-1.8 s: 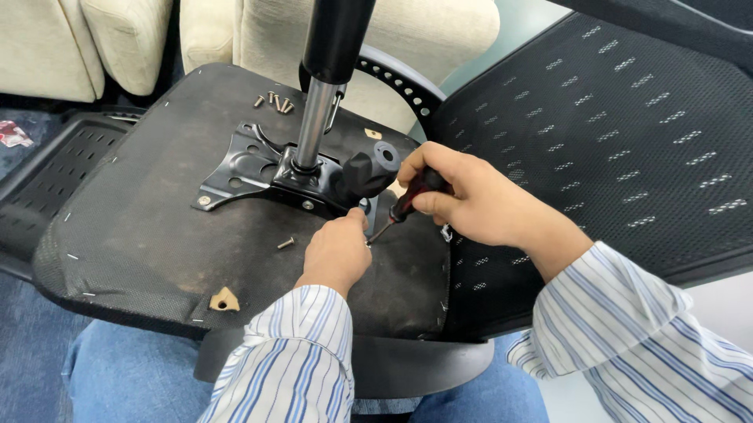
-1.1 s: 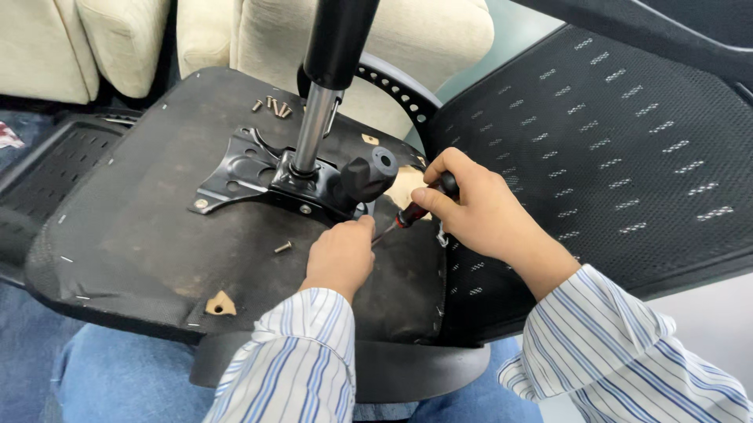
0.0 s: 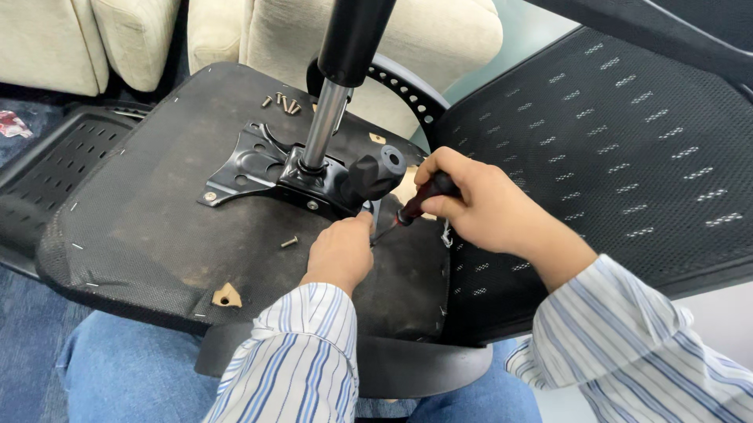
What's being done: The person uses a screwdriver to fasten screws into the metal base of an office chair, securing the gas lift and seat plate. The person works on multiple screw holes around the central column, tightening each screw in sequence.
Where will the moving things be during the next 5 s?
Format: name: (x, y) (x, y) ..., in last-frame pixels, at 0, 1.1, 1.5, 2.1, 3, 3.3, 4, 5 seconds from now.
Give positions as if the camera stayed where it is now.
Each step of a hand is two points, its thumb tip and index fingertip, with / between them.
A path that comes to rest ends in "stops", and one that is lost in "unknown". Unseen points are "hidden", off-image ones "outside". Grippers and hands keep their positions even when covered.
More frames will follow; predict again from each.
red and black screwdriver: (414, 208) (409, 212) (411, 207) (407, 208) (404, 211) stops
left hand: (358, 245)/(367, 230) (365, 253)/(367, 235) (376, 257)/(369, 240) (371, 258)/(368, 243) (373, 256)/(372, 244) (369, 255)/(373, 244) (366, 255)/(373, 248) (364, 250)/(376, 238)
right hand: (422, 205)/(422, 183) (412, 214)/(407, 196) (412, 197)/(420, 179) (411, 212)/(398, 186) (410, 220)/(401, 197) (396, 189)/(412, 176) (398, 205)/(416, 189) (408, 218)/(403, 196)

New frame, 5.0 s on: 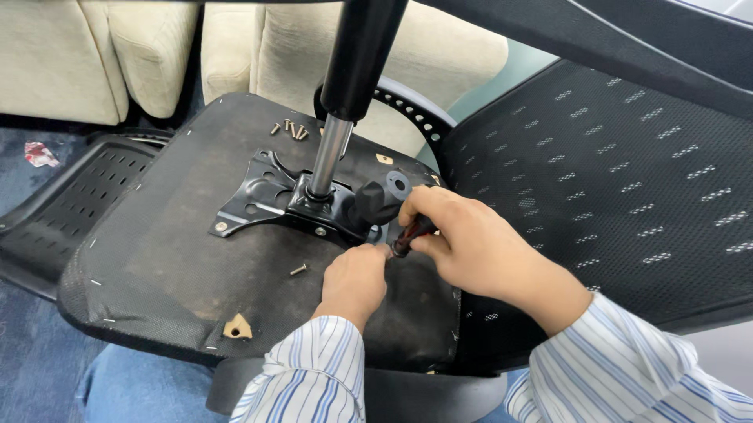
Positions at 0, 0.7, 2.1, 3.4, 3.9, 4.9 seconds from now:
left hand: (375, 272)/(386, 259) (391, 273)/(387, 256) (384, 273)/(389, 257) (373, 270)/(377, 244) (366, 270)/(368, 252) (364, 271)/(370, 252)
right hand: (416, 244)/(410, 222) (401, 234)/(412, 215) (410, 240)/(399, 206) (400, 223)/(414, 208) (412, 231)/(423, 208) (424, 231)/(449, 225)

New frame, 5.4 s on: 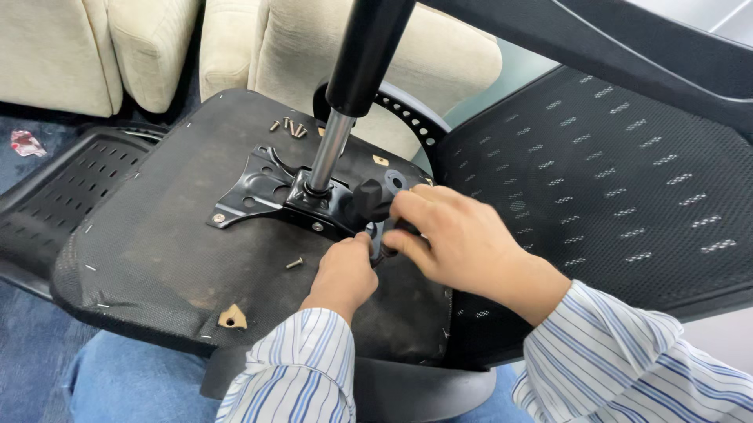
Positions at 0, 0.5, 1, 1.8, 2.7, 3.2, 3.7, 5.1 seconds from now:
right hand: (394, 241)/(405, 223) (406, 233)/(412, 220) (414, 224)/(429, 214) (422, 251)/(410, 232) (397, 235)/(412, 218) (408, 242)/(414, 225) (404, 231)/(421, 220) (413, 236)/(425, 224)

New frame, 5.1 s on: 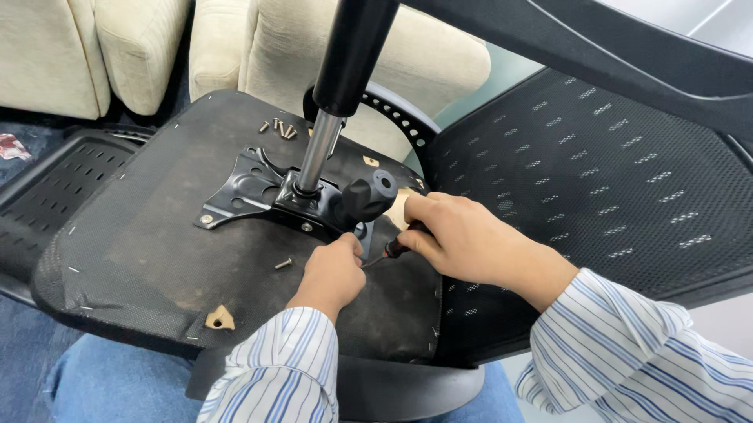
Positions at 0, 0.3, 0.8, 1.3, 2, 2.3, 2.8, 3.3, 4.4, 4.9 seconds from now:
red and black screwdriver: (398, 247) (431, 235) (454, 239) (456, 232) (453, 229) (452, 229) (452, 228) (451, 229) (454, 233) (439, 245)
left hand: (350, 269)/(356, 252) (356, 269)/(359, 253) (366, 268)/(369, 267) (365, 275)/(354, 267) (371, 272)/(349, 265) (366, 275)/(361, 265) (363, 278)/(358, 266) (366, 266)/(364, 242) (366, 274)/(360, 250) (358, 272)/(354, 265)
right hand: (405, 239)/(417, 228) (442, 225)/(445, 210) (472, 225)/(473, 225) (482, 219)/(476, 216) (484, 216)/(477, 213) (484, 217)/(476, 215) (485, 218)/(477, 215) (486, 220)/(478, 215) (476, 228)/(476, 213) (455, 242)/(456, 225)

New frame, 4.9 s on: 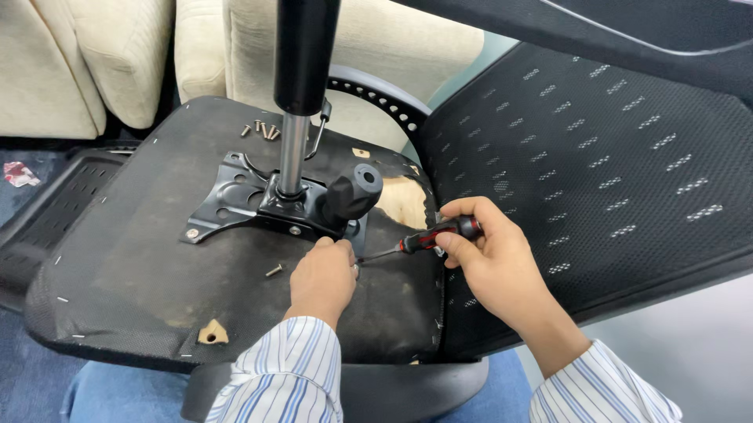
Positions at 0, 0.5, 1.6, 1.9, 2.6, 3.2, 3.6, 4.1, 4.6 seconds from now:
red and black screwdriver: (424, 240) (403, 239) (377, 238) (374, 229) (387, 225) (384, 226) (379, 228) (377, 227) (376, 237)
right hand: (440, 235)/(440, 217) (418, 239)/(404, 214) (379, 228)/(393, 212) (383, 237)/(369, 218) (404, 241)/(388, 206) (397, 237)/(387, 199) (389, 233)/(382, 208) (391, 236)/(373, 208) (378, 233)/(393, 216)

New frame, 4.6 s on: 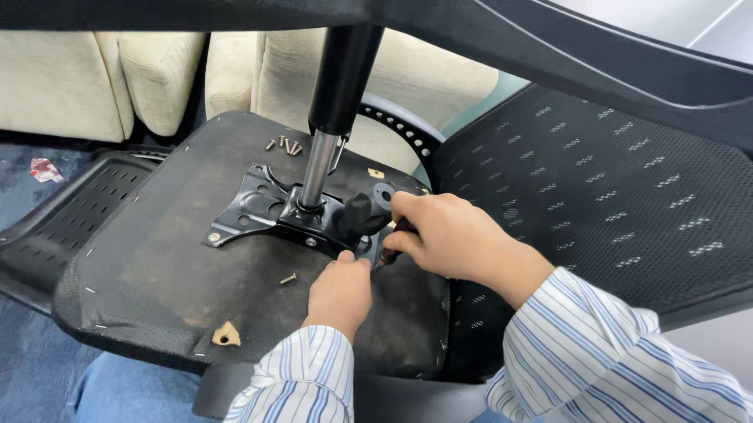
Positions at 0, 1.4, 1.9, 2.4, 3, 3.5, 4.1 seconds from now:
right hand: (395, 245)/(410, 231) (400, 245)/(411, 223) (409, 253)/(403, 229) (409, 249)/(404, 221) (400, 245)/(412, 222) (394, 252)/(401, 226) (390, 251)/(393, 227)

